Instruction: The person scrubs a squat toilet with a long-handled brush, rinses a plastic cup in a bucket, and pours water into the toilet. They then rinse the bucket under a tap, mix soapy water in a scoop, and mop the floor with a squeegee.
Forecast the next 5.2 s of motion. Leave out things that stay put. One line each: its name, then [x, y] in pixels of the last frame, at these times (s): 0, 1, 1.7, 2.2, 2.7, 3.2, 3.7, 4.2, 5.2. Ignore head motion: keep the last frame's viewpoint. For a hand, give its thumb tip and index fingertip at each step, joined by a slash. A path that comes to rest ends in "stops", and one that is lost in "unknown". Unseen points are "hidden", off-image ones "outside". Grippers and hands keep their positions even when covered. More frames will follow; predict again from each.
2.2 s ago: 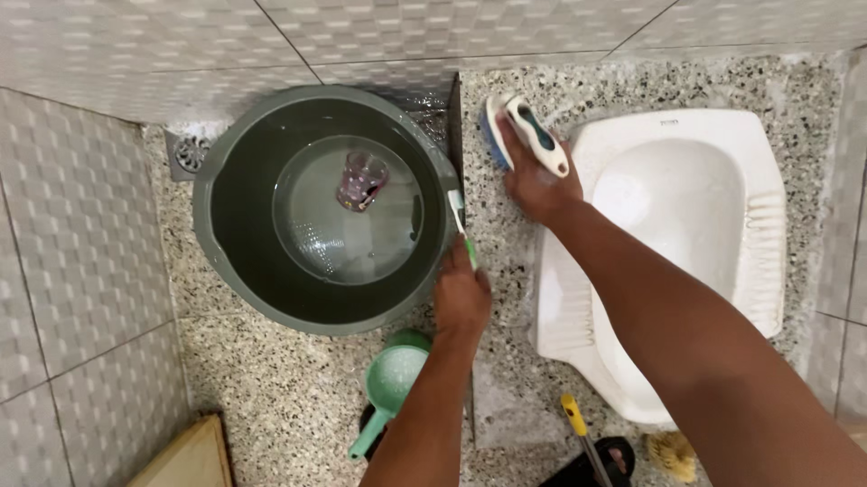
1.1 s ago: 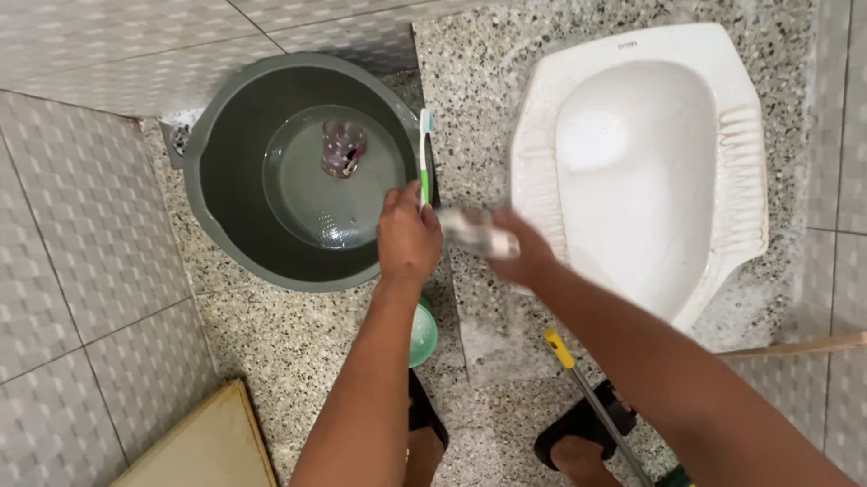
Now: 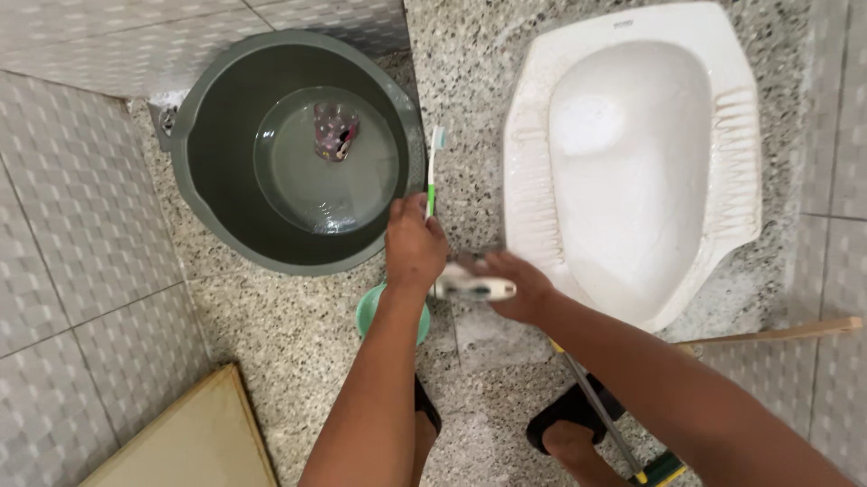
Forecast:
white scrub brush with blue bristles: [473, 285] [577, 349] [510, 335] [474, 366] [496, 350] [491, 171] [486, 241] [493, 233] [493, 233]
green and white toothbrush: [432, 181] [468, 222] [476, 236] [476, 236] [456, 220] [443, 218] [460, 222] [477, 233] [477, 233]
wooden-handled toilet brush: [738, 340] [738, 340] [738, 340] [738, 340] [738, 340] [738, 340] [738, 340] [864, 354] outside
left hand: [429, 216]/[422, 193] [473, 260]/[463, 241] [458, 274]/[463, 258] [450, 282]/[456, 266] [466, 259]/[457, 257] [447, 259]/[438, 256] [464, 267]/[460, 252] [632, 287]/[640, 263] outside
right hand: [480, 294]/[458, 259] [558, 361]/[577, 327] [506, 348]/[513, 322] [490, 374]/[483, 335] [489, 357]/[493, 321] [480, 196]/[482, 144] [478, 282]/[484, 231] [708, 343]/[734, 327] outside

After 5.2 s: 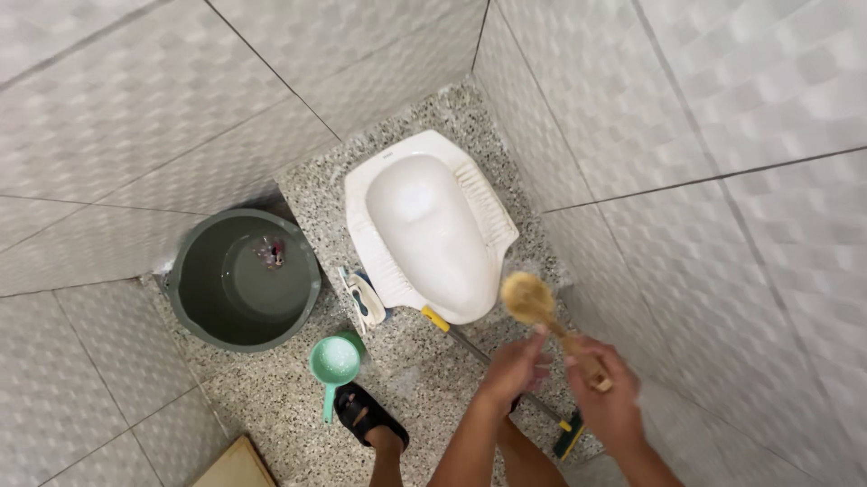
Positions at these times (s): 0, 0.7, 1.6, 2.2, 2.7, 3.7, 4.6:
wooden-handled toilet brush: [555, 329] [428, 277] [438, 222] [444, 224] [447, 228] [430, 222] [434, 225]
left hand: [539, 328]/[548, 354] [440, 334]/[439, 317] [414, 275]/[412, 266] [407, 268]/[403, 258] [403, 265]/[400, 256] [394, 262]/[392, 252] [397, 260]/[393, 249]
right hand: [569, 364]/[577, 347] [446, 351]/[448, 351] [438, 241]/[446, 228] [456, 256]/[455, 233] [472, 268]/[462, 236] [443, 263]/[443, 239] [456, 259]/[447, 225]

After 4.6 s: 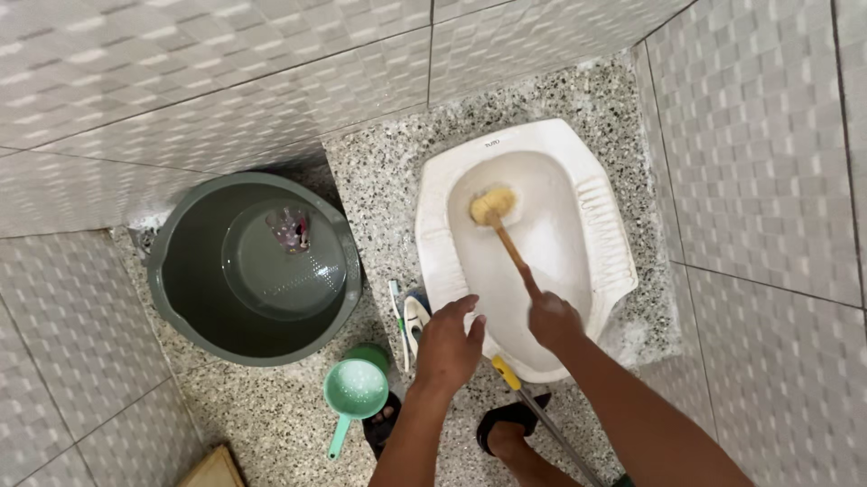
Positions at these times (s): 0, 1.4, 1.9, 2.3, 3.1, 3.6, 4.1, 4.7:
wooden-handled toilet brush: [512, 252] [523, 236] [552, 321] [624, 371] [640, 410] [626, 367] stops
left hand: [480, 318]/[473, 296] [460, 327]/[452, 307] [487, 362]/[480, 337] [519, 424]/[514, 387] outside/[595, 481] outside outside [230, 446]/[236, 414]
right hand: [531, 301]/[531, 256] [544, 261]/[543, 244] [575, 389]/[579, 358] [628, 460]/[630, 426] [676, 460]/[667, 447] [735, 469]/[715, 447] outside/[604, 461] [350, 409]/[357, 386]

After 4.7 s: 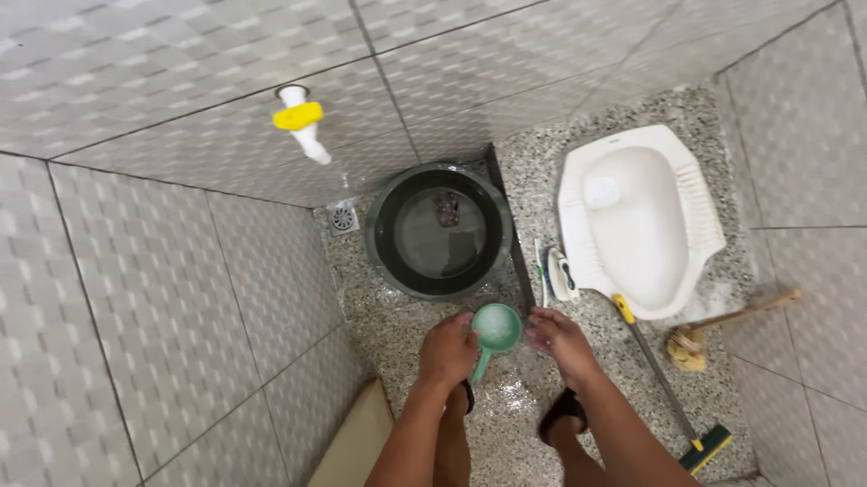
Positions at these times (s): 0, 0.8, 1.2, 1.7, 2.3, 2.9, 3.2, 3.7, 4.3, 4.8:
pink translucent plastic cup: [447, 208] [447, 208] [447, 208] [435, 232] [435, 266] [439, 235] [439, 221] [446, 260] [556, 298] [650, 351]
large gray-green bucket: [439, 231] [439, 231] [439, 231] [439, 231] [439, 231] [415, 242] [420, 235] [404, 253] [418, 246] [418, 246]
left hand: [474, 333]/[469, 315] [404, 299]/[397, 285] [409, 270]/[404, 262] [382, 266]/[354, 248] [371, 267]/[346, 254] [370, 268]/[360, 266] [378, 258]/[369, 254] [352, 285]/[333, 280] [547, 288]/[547, 272] [621, 339]/[607, 328]
right hand: [538, 320]/[532, 311] [488, 282]/[485, 277] [464, 245]/[465, 242] [439, 249]/[442, 241] [446, 265]/[452, 263] [454, 250]/[454, 224] [456, 236]/[430, 226] [452, 268]/[449, 249] [557, 322]/[568, 304] [648, 372]/[627, 392]

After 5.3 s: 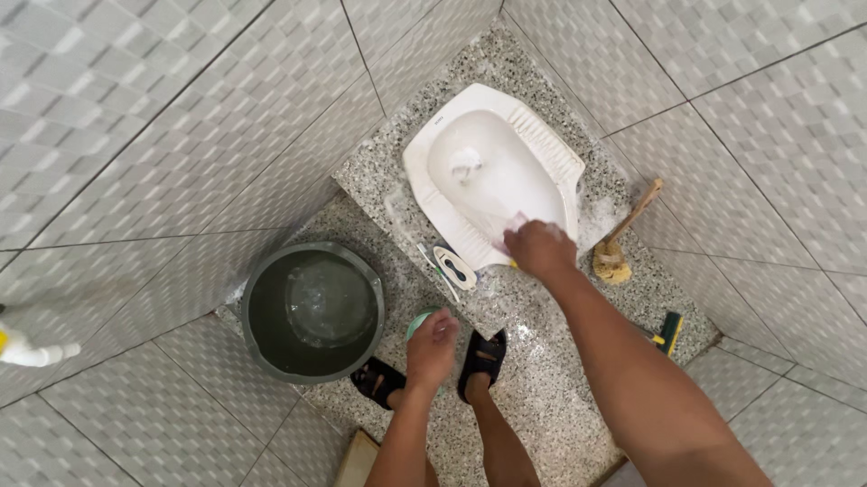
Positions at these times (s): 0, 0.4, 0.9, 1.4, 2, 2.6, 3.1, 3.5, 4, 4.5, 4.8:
pink translucent plastic cup: [515, 235] [561, 226] [395, 307] [358, 299] [370, 279] [374, 288] [526, 272] [595, 272] [605, 181] [468, 293] [391, 319]
large gray-green bucket: [313, 313] [313, 313] [313, 313] [337, 311] [326, 299] [315, 304] stops
left hand: [454, 324]/[448, 313] [432, 327]/[429, 316] [336, 364]/[338, 360] [310, 365]/[299, 364] [284, 339]/[275, 342] [317, 365]/[296, 364] [485, 288]/[480, 273] [549, 316]/[543, 298] [517, 305]/[509, 290] [431, 323]/[424, 310] [370, 348]/[365, 340]
right hand: [502, 234]/[523, 250] [558, 241]/[561, 259] [410, 313]/[416, 329] [367, 306]/[370, 303] [384, 290]/[384, 284] [390, 305]/[387, 312] [540, 298]/[528, 309] [596, 288]/[603, 291] [578, 192]/[591, 203] [483, 310]/[481, 317] [405, 327]/[414, 329]

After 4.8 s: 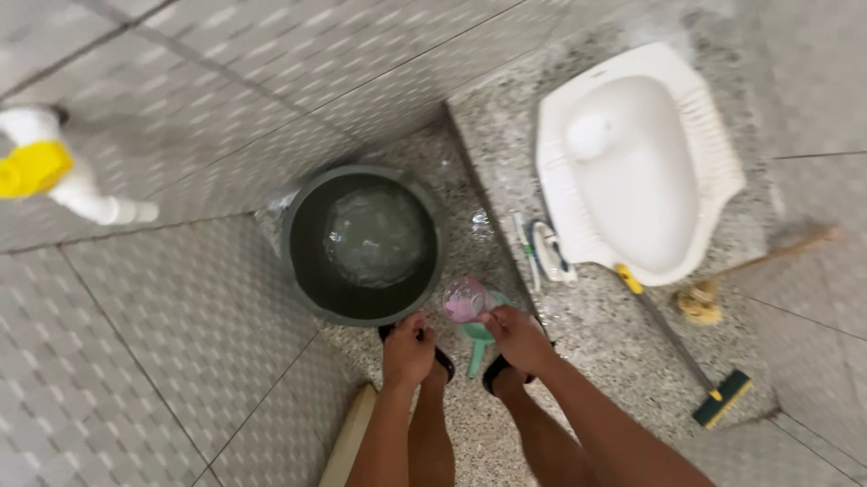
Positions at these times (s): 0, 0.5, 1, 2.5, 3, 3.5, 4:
pink translucent plastic cup: [466, 300] [404, 230] [406, 217] [607, 185] [749, 175] [730, 259] [607, 234]
large gray-green bucket: [363, 245] [377, 259] [375, 244] [366, 244] stops
left hand: [430, 328]/[423, 315] [331, 308]/[304, 311] [332, 294]/[314, 293] [576, 305]/[564, 286] [586, 307]/[574, 287] [584, 314]/[572, 295] [482, 314]/[471, 300]
right hand: [484, 318]/[491, 321] [412, 241]/[413, 239] [429, 237]/[422, 220] [625, 180]/[608, 204] [798, 161]/[774, 176] [769, 247]/[736, 264] [625, 265]/[616, 267]

